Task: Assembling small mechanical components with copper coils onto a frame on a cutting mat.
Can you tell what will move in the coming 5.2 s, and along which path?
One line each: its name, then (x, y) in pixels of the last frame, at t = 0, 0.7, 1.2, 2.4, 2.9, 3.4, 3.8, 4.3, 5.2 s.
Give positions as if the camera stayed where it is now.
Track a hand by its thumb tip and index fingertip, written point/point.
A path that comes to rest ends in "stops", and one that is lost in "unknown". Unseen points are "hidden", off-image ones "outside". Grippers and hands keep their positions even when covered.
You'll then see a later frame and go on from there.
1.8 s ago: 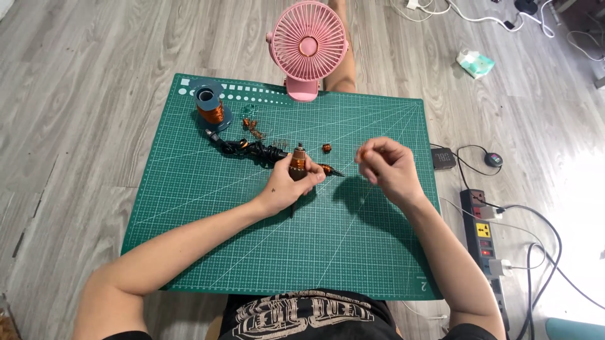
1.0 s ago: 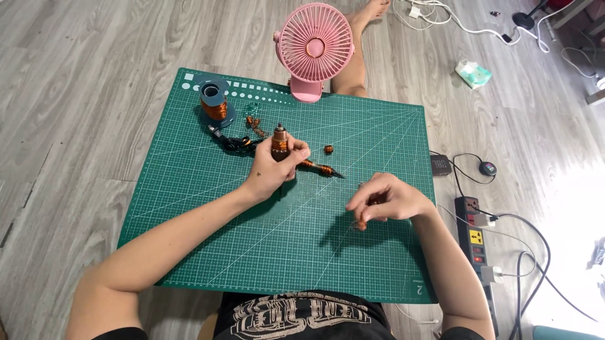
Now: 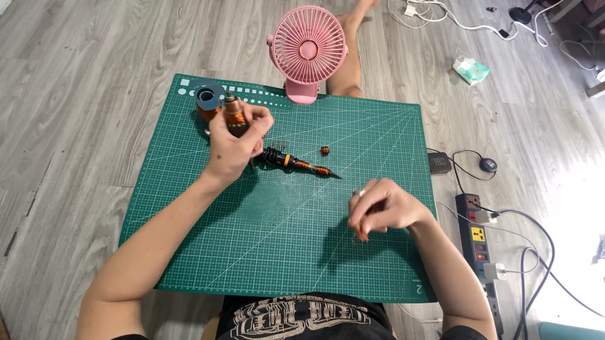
dark rotary tool with copper-wound nose: (235, 117) (216, 109) (208, 105) (286, 157) (298, 169) (289, 167) (302, 179) (306, 180) (325, 194)
small copper coil: (361, 234) (368, 214) (372, 201) hidden (360, 159) stops
left hand: (270, 117)/(252, 121) (247, 103)/(232, 110) (238, 99)/(221, 105) (306, 165)/(299, 168) (317, 175)/(308, 181) (306, 163)/(299, 174) (321, 177)/(310, 182) (321, 184)/(314, 178) (322, 199)/(327, 186)
right hand: (362, 230)/(353, 225) (375, 139)/(366, 143) (376, 194)/(375, 194) (374, 172)/(351, 157) (323, 191)/(314, 182) (345, 176)/(334, 175) (340, 186)/(324, 159) (326, 187)/(320, 184) (339, 188)/(341, 188)

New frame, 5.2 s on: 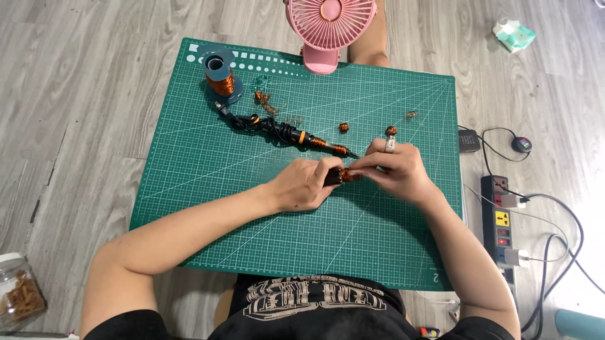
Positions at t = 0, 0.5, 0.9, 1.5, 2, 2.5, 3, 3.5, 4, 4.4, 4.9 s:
dark rotary tool with copper-wound nose: (337, 176) (343, 180) (346, 183) (336, 153) (346, 181) (337, 166) (344, 173) (339, 170) (341, 164) (346, 169) (355, 195)
small copper coil: (390, 131) (390, 131) (390, 131) (390, 131) (377, 115) (371, 123) (401, 136) hidden hidden hidden hidden
small tangle of thin copper wire: (411, 115) (411, 115) (411, 115) (408, 114) (403, 132) (386, 147) hidden hidden hidden hidden hidden
left hand: (334, 181)/(339, 166) (341, 184)/(342, 173) (340, 183)/(339, 178) (334, 162)/(332, 148) (343, 185)/(346, 172) (339, 174)/(340, 163) (334, 176)/(345, 163) (337, 174)/(348, 157) (340, 169)/(343, 152) (342, 173)/(351, 156) (346, 189)/(364, 185)
right hand: (353, 169)/(355, 170) (352, 170)/(353, 168) (352, 165)/(352, 163) (348, 170)/(346, 171) (358, 154)/(360, 155) (352, 163)/(351, 169) (354, 156)/(355, 157) (353, 162)/(350, 168) (354, 164)/(351, 161) (368, 161)/(358, 165) (362, 154)/(359, 153)

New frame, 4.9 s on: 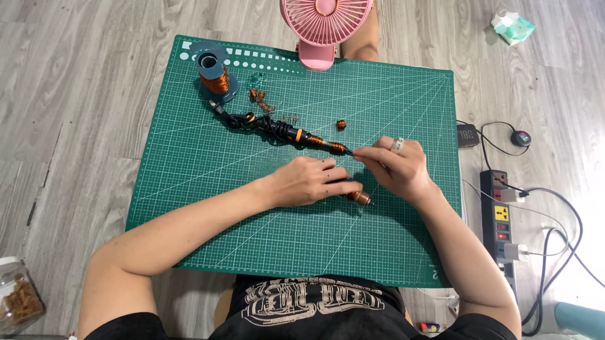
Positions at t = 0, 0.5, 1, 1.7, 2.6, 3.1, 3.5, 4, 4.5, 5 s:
dark rotary tool with copper-wound nose: (352, 194) (325, 151) (320, 144) (317, 137) (302, 129) (310, 132) (308, 129) (287, 121) (301, 127) (277, 115)
small copper coil: hidden (370, 151) (359, 148) (357, 169) (364, 188) (369, 199) (376, 198) (385, 197) (394, 196) hidden
left hand: (343, 187)/(361, 183) (327, 164)/(334, 139) (316, 152)/(326, 130) (320, 145)/(324, 128) (302, 137)/(306, 119) (311, 142)/(313, 122) (310, 139)/(314, 123) (290, 131)/(290, 113) (305, 135)/(305, 119) (286, 122)/(286, 107)
right hand: (359, 152)/(356, 151) (361, 161)/(361, 143) (356, 156)/(359, 144) (357, 181)/(354, 166) (369, 139)/(371, 126) (372, 201)/(373, 198) (402, 133)/(409, 136) (359, 172)/(351, 152) (394, 200)/(399, 198) (381, 133)/(376, 124)

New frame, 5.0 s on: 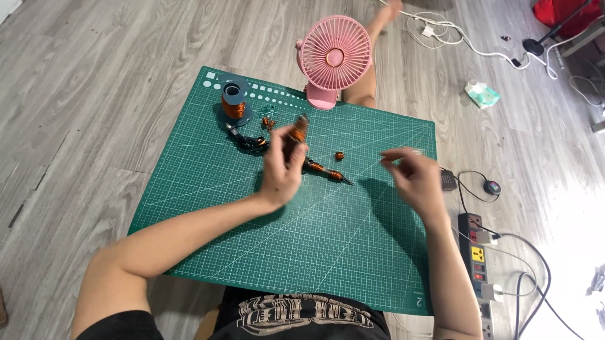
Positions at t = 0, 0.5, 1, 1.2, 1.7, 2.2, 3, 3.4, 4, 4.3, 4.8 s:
dark rotary tool with copper-wound nose: (295, 137) (306, 124) (347, 225) (339, 206) (339, 181) (338, 208) (310, 149) (311, 153) (308, 169) (320, 177) (311, 172)
small copper coil: hidden hidden hidden hidden hidden hidden (347, 181) (353, 177) (339, 201) (341, 204) (343, 195)
left hand: (303, 144)/(303, 131) (307, 132)/(310, 112) (333, 211)/(358, 216) (333, 206)/(352, 194) (335, 191)/(341, 177) (334, 211)/(345, 195) (324, 157)/(327, 149) (326, 160)/(324, 168) (334, 179)/(320, 180) (344, 191)/(327, 191) (339, 180)/(321, 183)
right hand: (385, 162)/(381, 154) (369, 219)/(361, 224) (378, 170)/(363, 151) (376, 171)/(361, 158) (362, 192)/(341, 190) (371, 184)/(356, 181) (352, 185)/(349, 171) (359, 177)/(359, 171) (342, 201)/(344, 194) (345, 203)/(347, 198) (349, 198)/(350, 191)

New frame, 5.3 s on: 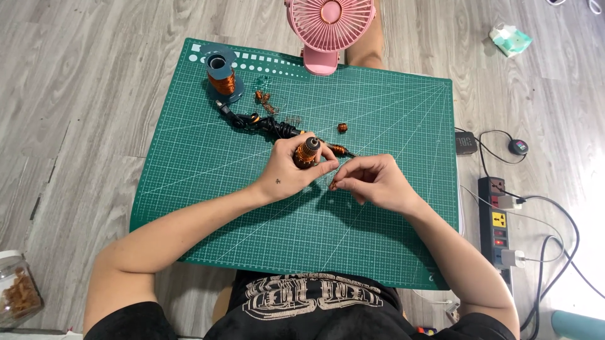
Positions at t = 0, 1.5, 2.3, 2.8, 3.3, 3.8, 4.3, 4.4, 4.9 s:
dark rotary tool with copper-wound nose: (306, 154) (309, 153) (293, 134) (302, 144) (290, 139) (307, 165) (312, 173) (314, 180) (287, 145)
small copper coil: (333, 187) (339, 176) (334, 193) (331, 200) (329, 208) hidden hidden hidden hidden
left hand: (334, 164)/(315, 165) (335, 167)/(319, 168) (323, 143)/(305, 144) (326, 159)/(309, 157) (322, 147)/(304, 153) (335, 184)/(319, 186) (331, 178)/(327, 177) (333, 187)/(323, 185) (319, 155)/(306, 158)
right hand: (339, 185)/(337, 180) (342, 173)/(341, 170) (338, 193)/(333, 187) (375, 135)/(371, 135) (334, 205)/(326, 200) (370, 142)/(364, 138) (348, 201)/(347, 191) (368, 170)/(371, 165) (363, 149)/(358, 147)

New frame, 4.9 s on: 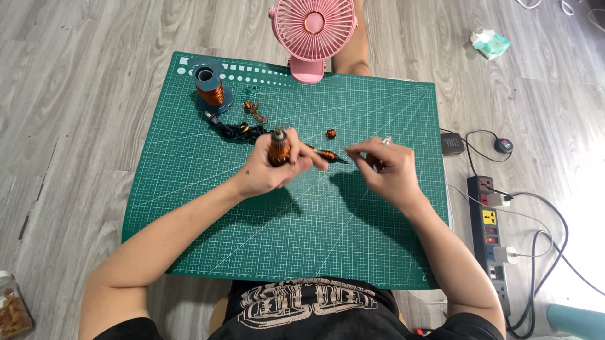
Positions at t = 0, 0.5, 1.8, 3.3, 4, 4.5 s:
dark rotary tool with copper-wound nose: (278, 150) (304, 172) (293, 155) (246, 107) (227, 90) (228, 91)
left hand: (310, 159)/(298, 163) (318, 171)/(340, 148) (309, 153)/(325, 120) (273, 114)/(269, 123) (254, 91)/(246, 108) (257, 98)/(240, 111)
right hand: (354, 152)/(348, 151) (335, 180)/(348, 163) (344, 177)/(339, 164) (408, 150)/(392, 165) (518, 262)/(520, 270) (523, 281)/(523, 292)

